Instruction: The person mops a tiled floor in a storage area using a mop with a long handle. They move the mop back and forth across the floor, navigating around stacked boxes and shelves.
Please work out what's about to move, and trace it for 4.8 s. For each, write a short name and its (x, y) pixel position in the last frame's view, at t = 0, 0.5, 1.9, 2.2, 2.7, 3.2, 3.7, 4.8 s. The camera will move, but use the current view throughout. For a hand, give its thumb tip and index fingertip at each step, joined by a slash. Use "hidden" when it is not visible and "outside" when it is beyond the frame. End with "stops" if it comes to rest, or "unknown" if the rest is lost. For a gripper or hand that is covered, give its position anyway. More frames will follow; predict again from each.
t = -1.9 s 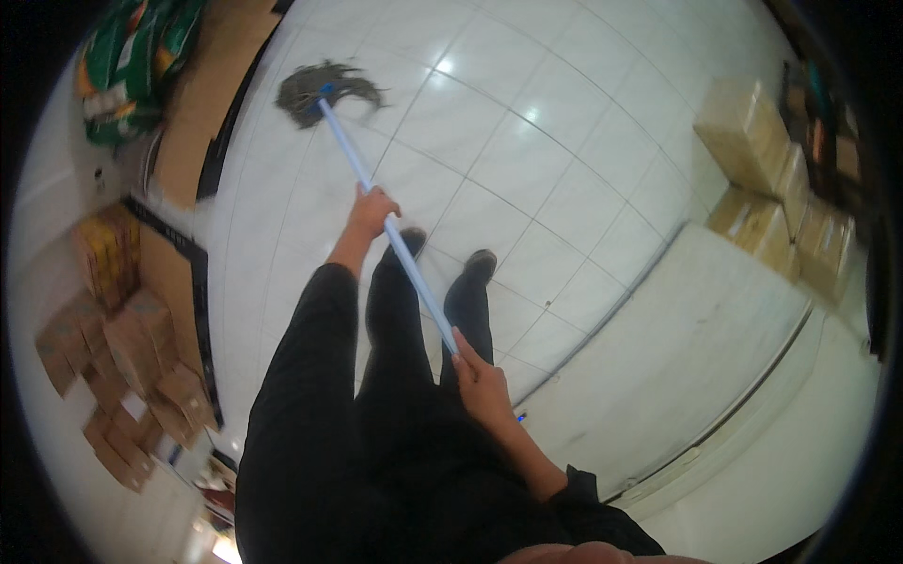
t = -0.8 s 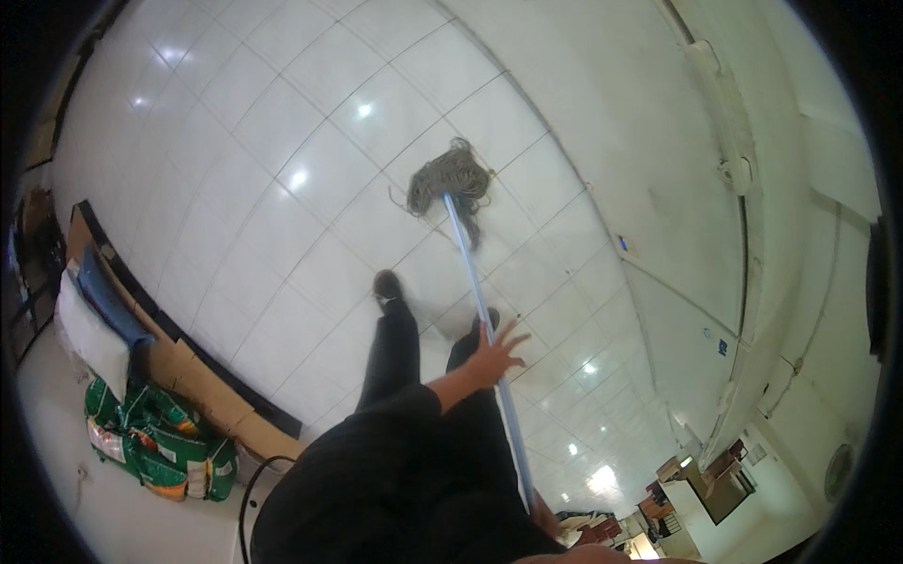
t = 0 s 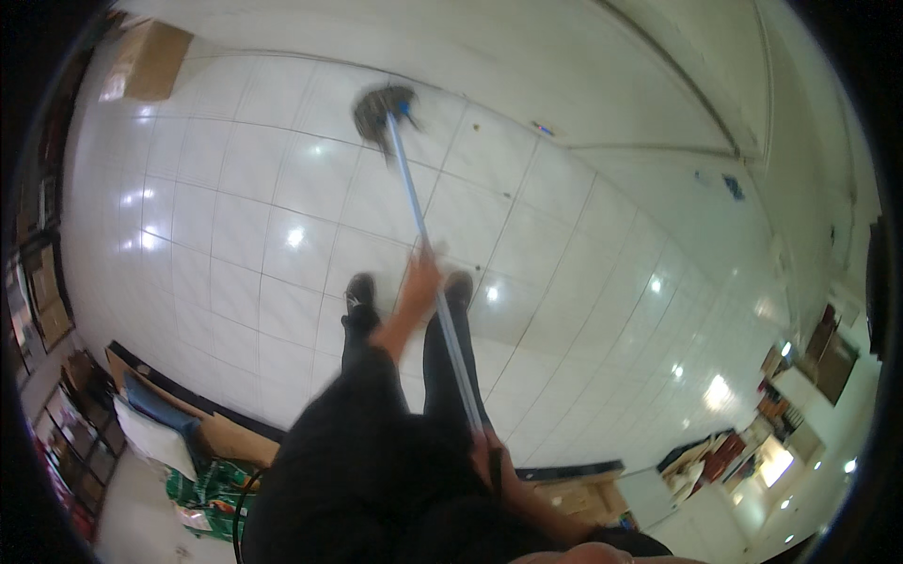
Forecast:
string mop with long light-blue handle: (427, 254) (478, 339) (647, 303) (533, 231) (710, 290) (703, 271) (764, 331) (731, 319)
left hand: (440, 278)/(449, 269) (493, 404)/(493, 402) (632, 284)/(620, 286) (486, 213)/(479, 209) (683, 278)/(680, 276) (642, 258)/(640, 254) (733, 332)/(726, 323) (687, 315)/(687, 312)
right hand: (476, 432)/(474, 430) (485, 528)/(485, 529) (726, 464)/(725, 459) (686, 325)/(660, 324) (740, 358)/(739, 366) (769, 340)/(765, 348) (804, 383)/(798, 386) (782, 357)/(778, 365)

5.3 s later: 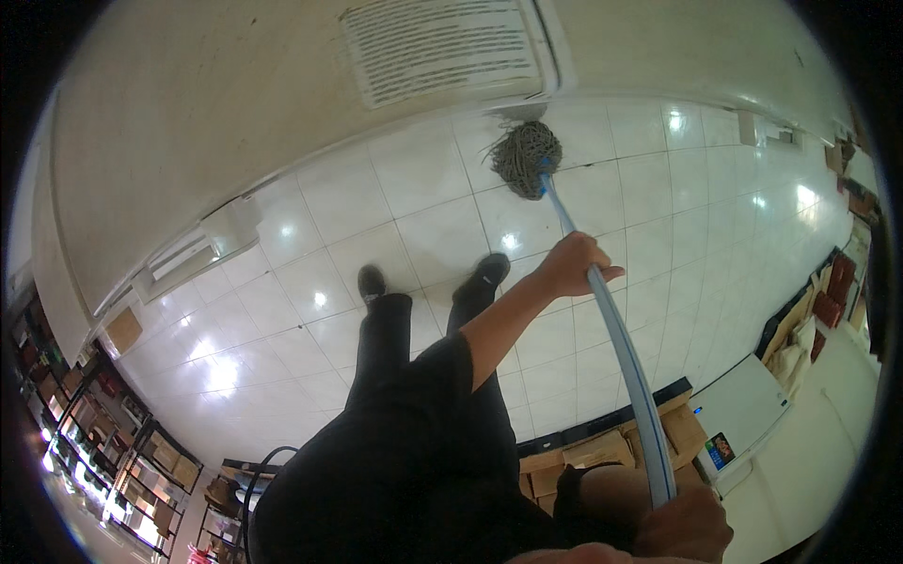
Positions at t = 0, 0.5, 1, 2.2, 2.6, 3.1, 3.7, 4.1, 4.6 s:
string mop with long light-blue handle: (598, 285) (400, 312) (719, 269) (691, 259) (674, 387) (592, 356) (643, 345) (508, 334) (723, 305)
left hand: (617, 274)/(586, 277) (402, 286)/(391, 298) (701, 254)/(692, 241) (669, 233)/(674, 224) (643, 375)/(635, 369) (552, 315)/(537, 319) (637, 323)/(624, 317) (472, 323)/(471, 309) (700, 286)/(694, 280)
right hand: outside/(652, 563) (523, 426)/(549, 426) (732, 380)/(732, 383) (676, 339)/(680, 339) (728, 524)/(719, 526) outside/(684, 555) (678, 534)/(674, 527) (661, 443)/(658, 436) (732, 439)/(746, 434)

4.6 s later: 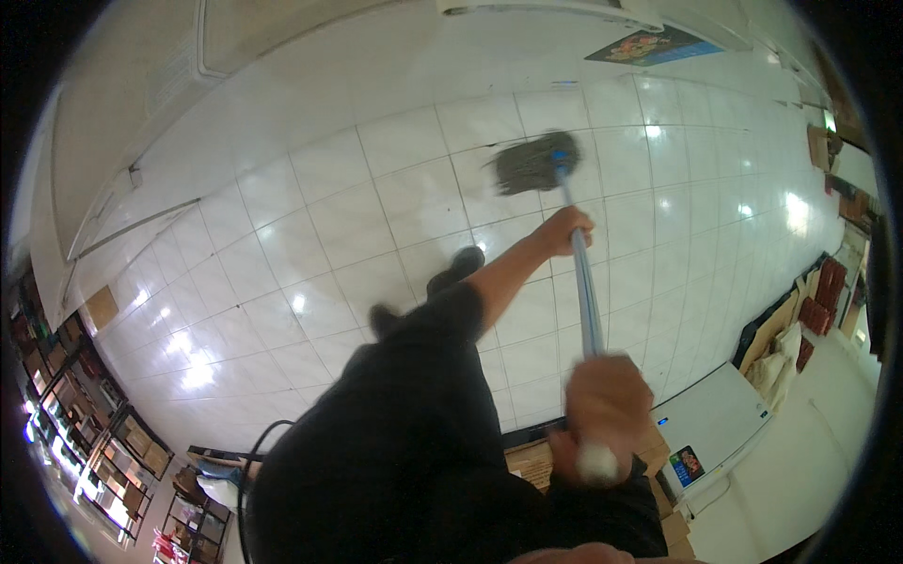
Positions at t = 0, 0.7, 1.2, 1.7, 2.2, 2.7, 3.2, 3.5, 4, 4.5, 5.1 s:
string mop with long light-blue handle: (580, 248) (337, 367) (548, 347) (438, 374) (331, 414) (320, 378) (332, 356) (331, 360) (303, 328) (297, 379) (366, 402)
left hand: (589, 246)/(578, 238) (355, 342)/(349, 341) (559, 310)/(550, 305) (454, 353)/(448, 351) (355, 384)/(352, 389) (334, 366)/(331, 360) (371, 346)/(368, 341) (369, 353)/(370, 351) (325, 312)/(323, 308) (315, 354)/(314, 350) (399, 392)/(398, 388)
right hand: (545, 429)/(581, 427) (402, 459)/(406, 455) (588, 540)/(605, 523) (564, 502)/(575, 491) (393, 512)/(379, 503) (383, 434)/(385, 417) (427, 429)/(418, 407) (431, 436)/(425, 415) (373, 423)/(376, 402) (341, 445)/(341, 427) (450, 474)/(445, 453)

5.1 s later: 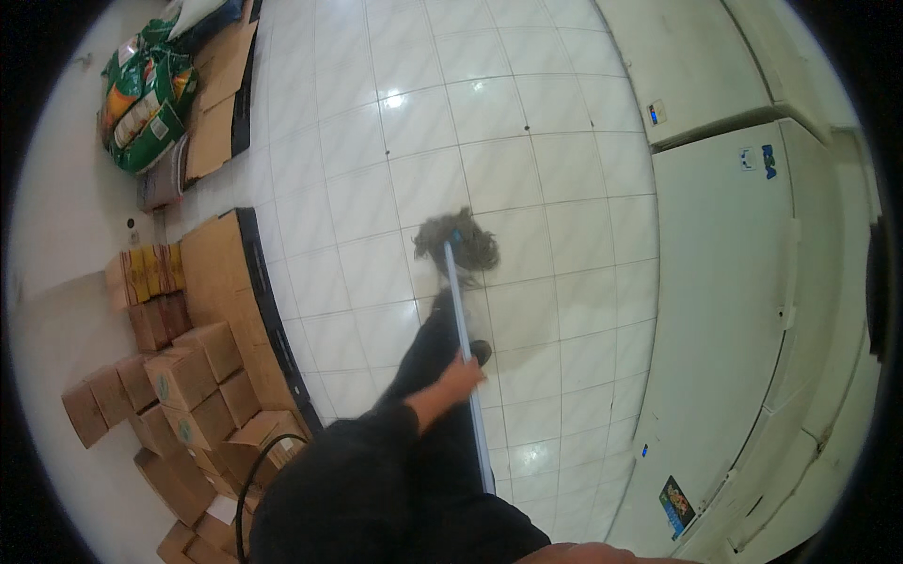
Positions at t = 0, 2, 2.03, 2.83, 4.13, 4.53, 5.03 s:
string mop with long light-blue handle: (466, 350) (423, 293) (427, 278) (311, 323) (404, 361) (316, 371) (320, 357)
left hand: (470, 380)/(474, 379) (435, 324)/(444, 324) (438, 298)/(447, 297) (343, 325)/(338, 326) (439, 360)/(436, 356) (334, 364)/(331, 363) (360, 336)/(349, 342)
right hand: (493, 506)/(498, 488) (423, 443)/(426, 429) (424, 427)/(427, 414) (330, 378)/(339, 359) (557, 525)/(534, 525) (357, 408)/(357, 418) (355, 527)/(367, 518)

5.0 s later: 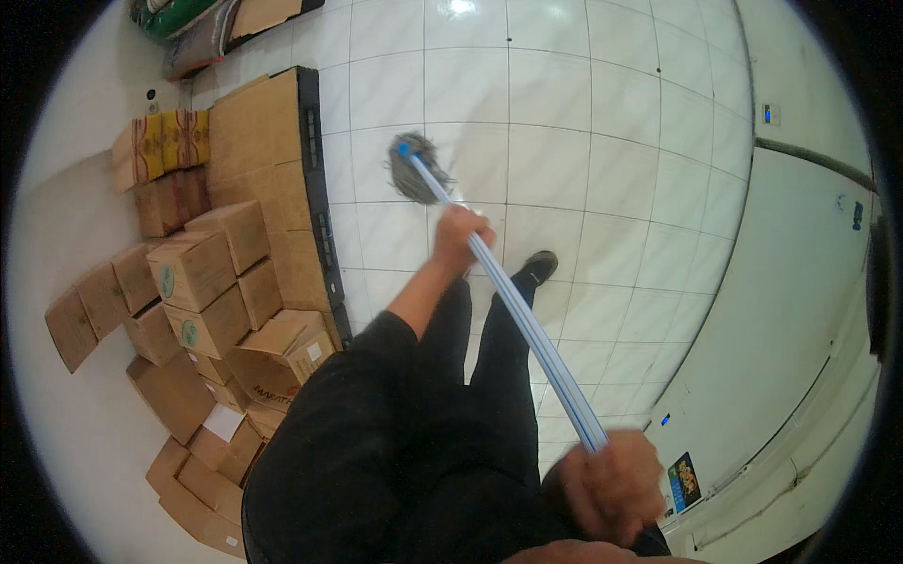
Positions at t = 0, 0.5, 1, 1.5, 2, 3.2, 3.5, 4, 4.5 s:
string mop with long light-blue handle: (483, 252) (500, 293) (483, 337) (579, 390) (607, 425) (609, 472) (628, 440) (615, 482) (585, 518)
left hand: (490, 233)/(474, 238) (501, 268)/(486, 271) (485, 305)/(476, 301) (548, 338)/(546, 335) (567, 377)/(573, 368) (604, 414)/(591, 417) (630, 379)/(620, 377) (621, 431)/(610, 431) (569, 478)/(566, 476)
right hand: (615, 527)/(607, 508) (675, 538)/(645, 514) outside (653, 561)/(639, 552) (653, 531)/(643, 533) outside (569, 546)/(575, 547) outside outside

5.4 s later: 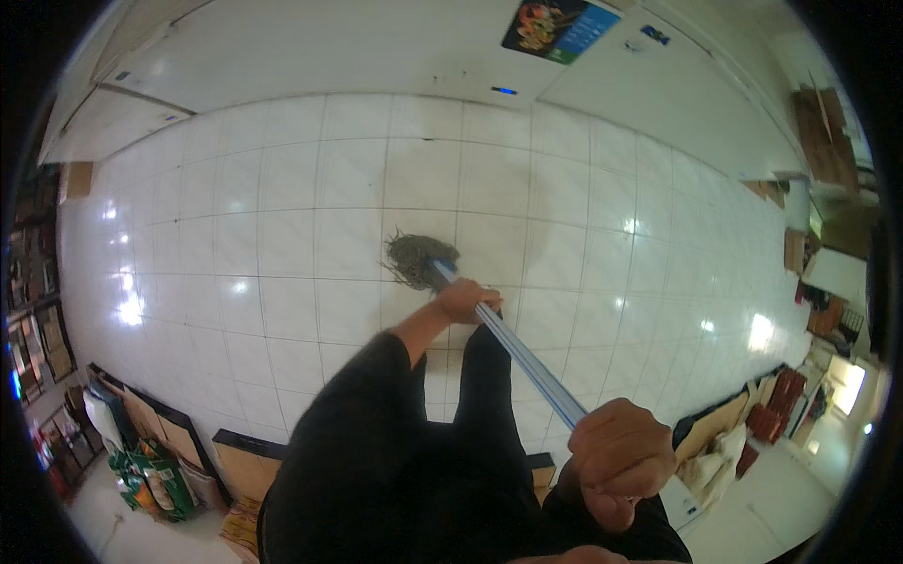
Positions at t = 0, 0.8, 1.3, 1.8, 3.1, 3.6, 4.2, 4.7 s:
string mop with long light-blue handle: (490, 319) (594, 289) (653, 292) (631, 248) (580, 246) (573, 369) (604, 336) (618, 241)
left hand: (500, 308)/(485, 306) (541, 276)/(534, 279) (601, 284)/(590, 284) (589, 231)/(578, 231) (559, 284)/(565, 284) (570, 432)/(571, 435) (593, 393)/(595, 398) (598, 275)/(593, 277)
right hand: (585, 499)/(603, 490) (730, 424)/(730, 415) (762, 418)/(759, 409) (694, 405)/(698, 400) (593, 371)/(600, 355) (594, 510)/(602, 490) (633, 469)/(642, 446) (634, 372)/(635, 351)

